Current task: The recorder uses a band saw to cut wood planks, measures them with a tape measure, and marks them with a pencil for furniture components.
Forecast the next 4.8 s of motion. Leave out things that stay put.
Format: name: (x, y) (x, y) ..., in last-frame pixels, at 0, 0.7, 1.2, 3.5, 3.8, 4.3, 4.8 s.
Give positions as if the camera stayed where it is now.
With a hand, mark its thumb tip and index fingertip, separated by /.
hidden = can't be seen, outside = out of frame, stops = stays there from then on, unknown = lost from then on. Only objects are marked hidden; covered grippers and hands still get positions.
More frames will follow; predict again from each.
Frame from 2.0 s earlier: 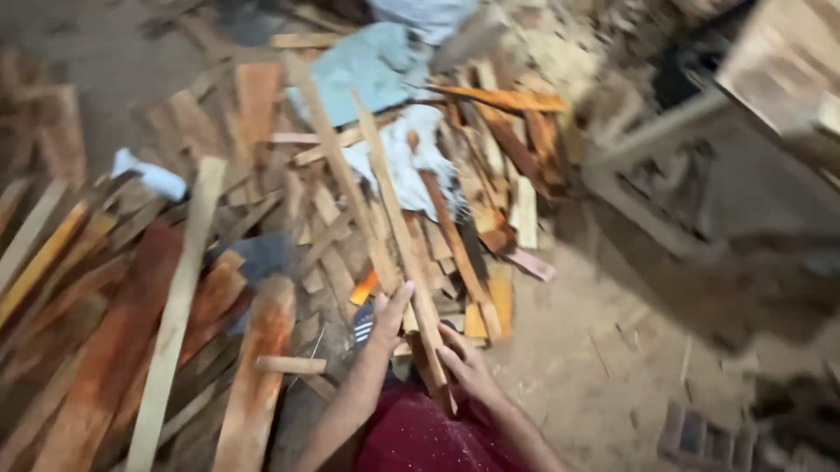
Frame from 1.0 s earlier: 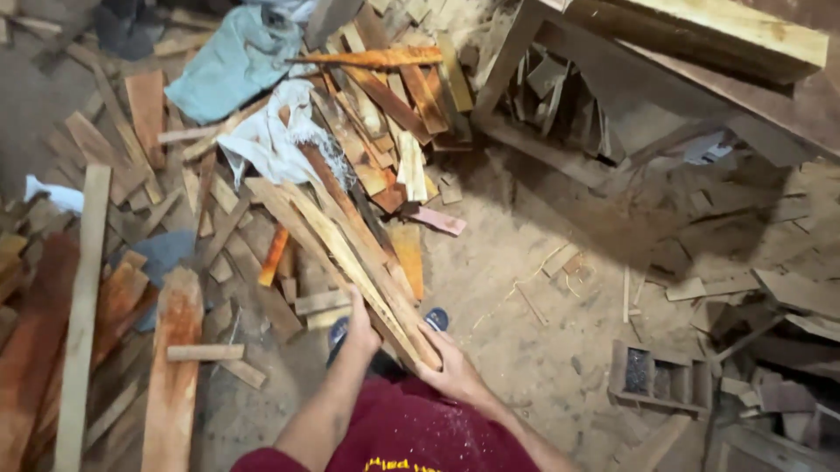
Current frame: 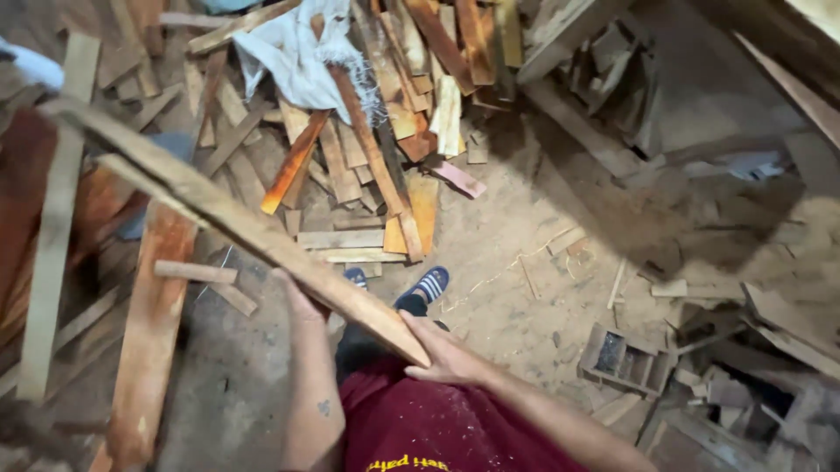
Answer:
bundle of long wooden strips: (243, 229) (242, 198) (351, 149) hidden (442, 140) (464, 41) outside
short pale wooden plank: hidden hidden hidden (471, 69) (503, 89) (521, 99) outside
left hand: (272, 276)/(310, 254) (275, 255)/(297, 221) (372, 198)/(364, 164) unknown
right hand: (409, 374)/(405, 309) (424, 335)/(418, 266) (510, 281)/(499, 216) (487, 93)/(484, 105) (541, 125)/(529, 130) (612, 120)/(596, 103) (820, 83)/(813, 27)

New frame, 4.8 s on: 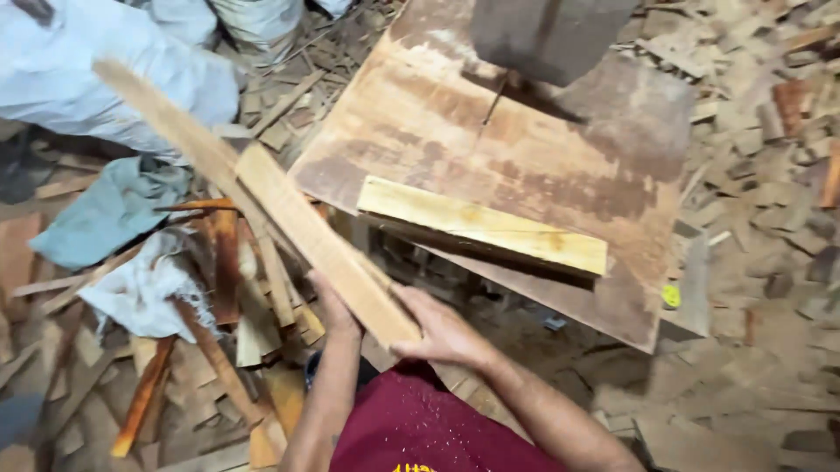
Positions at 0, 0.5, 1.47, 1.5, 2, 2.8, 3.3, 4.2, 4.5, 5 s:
bundle of long wooden strips: (256, 203) (403, 142) (386, 134) (387, 134) (401, 134) (395, 148) (410, 147) (422, 141) (407, 155) (446, 157)
short pale wooden plank: (328, 246) (441, 187) (471, 169) (473, 170) (477, 179) (472, 185) (483, 182) (486, 175) (468, 183) (531, 198)
left hand: (306, 279)/(339, 249) (419, 177)/(468, 163) (431, 154)/(442, 114) (432, 154)/(442, 113) (444, 155)/(451, 115) (449, 166)/(459, 130) (443, 170)/(454, 132) (447, 168)/(456, 129) (452, 168)/(460, 131) (508, 180)/(513, 141)
right hand: (395, 348)/(395, 287) (523, 231)/(518, 167) (601, 170)/(598, 170) (604, 173)/(596, 173) (582, 169)/(559, 166) (622, 193)/(606, 182) (492, 160)/(515, 130) (615, 154)/(583, 144) (710, 237)/(707, 238) (666, 293)/(687, 292)

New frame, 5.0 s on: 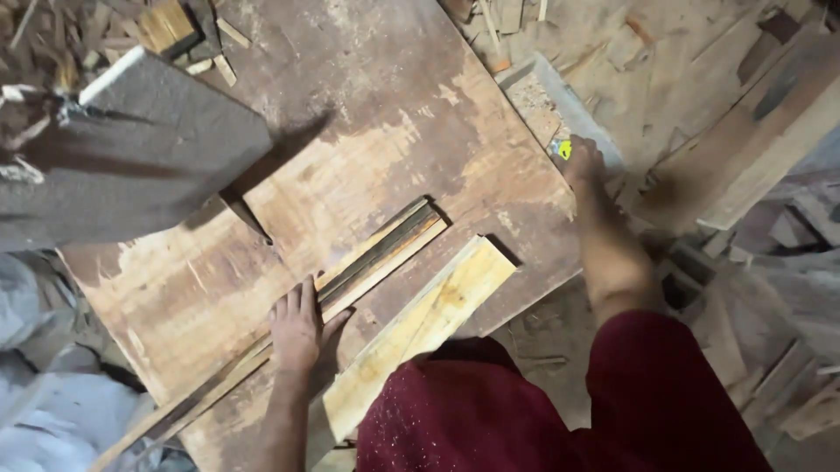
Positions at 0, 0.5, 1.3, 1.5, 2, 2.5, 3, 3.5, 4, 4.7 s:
bundle of long wooden strips: (282, 330) (279, 342) (261, 348) stops
short pale wooden plank: (381, 270) (384, 275) (351, 299) stops
yellow tape measure: (563, 149) (561, 162) (392, 375) (383, 369) (221, 397) (227, 387) (216, 382) (215, 377) (206, 381) (203, 382)
dark red pencil: hidden hidden hidden hidden hidden hidden hidden (349, 338) (279, 326) (265, 344)
left hand: (347, 315)/(304, 278) (357, 321)/(309, 276) (389, 343)/(386, 312) (387, 350)/(379, 311) (229, 379)/(218, 372) (227, 372)/(212, 371) (220, 367)/(212, 370) (222, 362)/(214, 365) (213, 368)/(207, 370) (214, 371)/(206, 372)
right hand: (557, 164)/(569, 141) (565, 163)/(572, 146) (399, 346)/(387, 329) (399, 319)/(397, 318) (419, 196)/(419, 197) (552, 150)/(556, 148) (564, 163)/(563, 153) (352, 340)/(329, 312) (273, 320)/(274, 317) (264, 334)/(265, 335)

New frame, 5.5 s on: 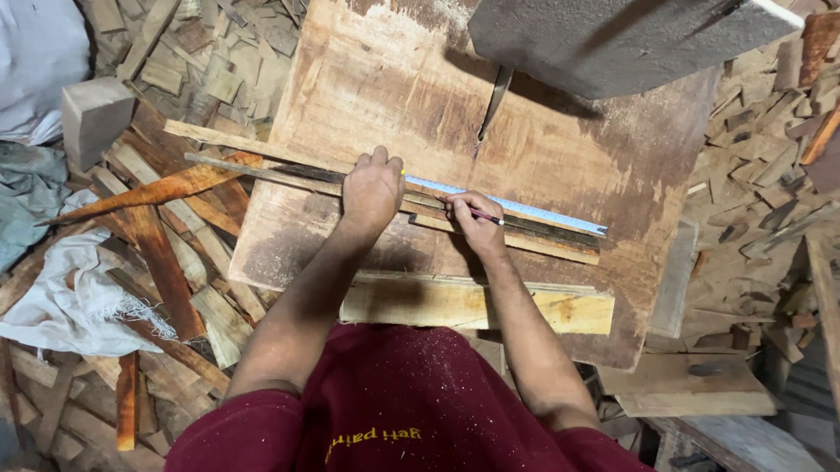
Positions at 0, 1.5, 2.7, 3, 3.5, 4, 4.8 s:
bundle of long wooden strips: (387, 190) (387, 190) (387, 190) (405, 199) (406, 199) (397, 202) (417, 196)
short pale wooden plank: (505, 240) (505, 240) (505, 240) (532, 241) (521, 238) (514, 238) (529, 241)
yellow tape measure: (391, 181) (390, 174) (555, 304) (645, 294) (640, 291) (653, 290) (654, 292)
dark red pencil: (475, 211) (479, 209) hidden hidden (697, 282) (697, 282) hidden
left hand: (402, 178)/(395, 173) (408, 179)/(400, 172) (602, 294)/(596, 269) (510, 251)/(527, 195) (504, 248)/(520, 202) (501, 250)/(510, 200) (455, 231)/(475, 185)
right hand: (456, 200)/(448, 199) (461, 198)/(452, 197) (602, 310)/(611, 297) (682, 294)/(696, 296) (678, 307)/(687, 300) (699, 313)/(707, 311) (493, 242)/(520, 189)

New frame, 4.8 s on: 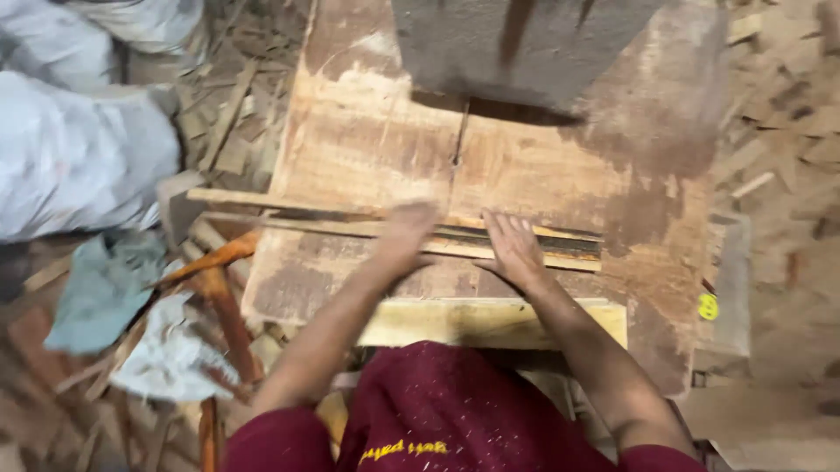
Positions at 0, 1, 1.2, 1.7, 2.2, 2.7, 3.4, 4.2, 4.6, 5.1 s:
bundle of long wooden strips: (400, 229) (390, 225) (405, 210) (418, 206) (416, 204) (428, 198) (434, 209) (434, 190) (435, 177) (437, 169)
short pale wooden plank: (512, 257) (493, 251) (508, 240) (516, 236) (516, 234) (531, 225) (535, 224) (540, 203) (537, 200) (538, 193)
left hand: (426, 257)/(434, 209) (396, 250)/(380, 200) (411, 239)/(396, 188) (419, 234)/(405, 181) (419, 233)/(404, 181) (435, 221)/(423, 169) (434, 216)/(427, 164) (416, 194)/(405, 152) (416, 188)/(406, 148) (416, 183)/(405, 141)
right hand: (469, 262)/(483, 206) (472, 257)/(482, 209) (486, 248)/(497, 201) (452, 241)/(475, 189) (452, 237)/(472, 189) (469, 225)/(486, 179) (474, 225)/(491, 175) (469, 204)/(492, 159) (475, 201)/(492, 156) (474, 196)/(493, 149)

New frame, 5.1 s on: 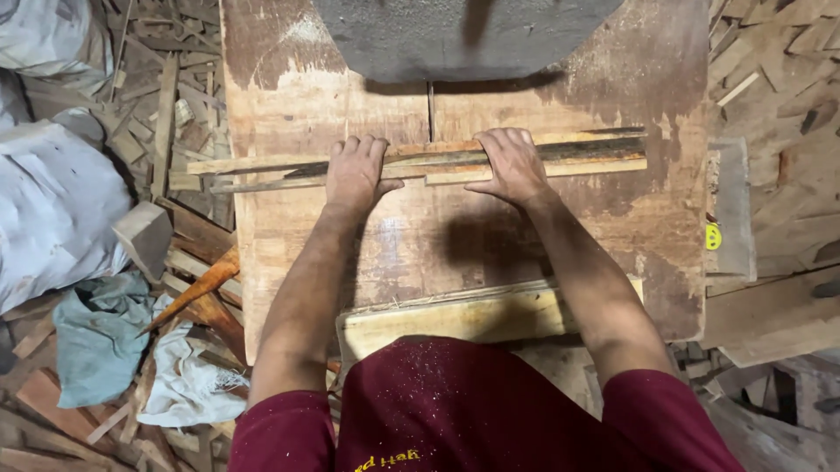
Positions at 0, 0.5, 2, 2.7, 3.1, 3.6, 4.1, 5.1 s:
bundle of long wooden strips: (420, 159) (415, 148) (411, 120) (406, 108) (406, 107) (405, 103) (302, 130) (250, 255)
short pale wooden plank: (535, 172) (535, 157) (534, 129) (532, 116) (532, 112) (532, 108) (540, 104) (530, 160)
bundle of short wooden strips: hidden hidden hidden hidden hidden hidden (542, 91) (531, 143)
left hand: (403, 189)/(381, 143) (403, 175)/(381, 131) (400, 151)/(376, 103) (398, 135)/(375, 85) (398, 136)/(373, 80) (397, 130)/(372, 76) (386, 148)/(364, 100) (347, 261)/(326, 224)
right hand: (468, 189)/(480, 134) (468, 176)/(478, 122) (465, 154)/(481, 93) (464, 137)/(475, 75) (462, 134)/(475, 73) (463, 128)/(474, 68) (463, 120)/(476, 61) (469, 174)/(474, 121)

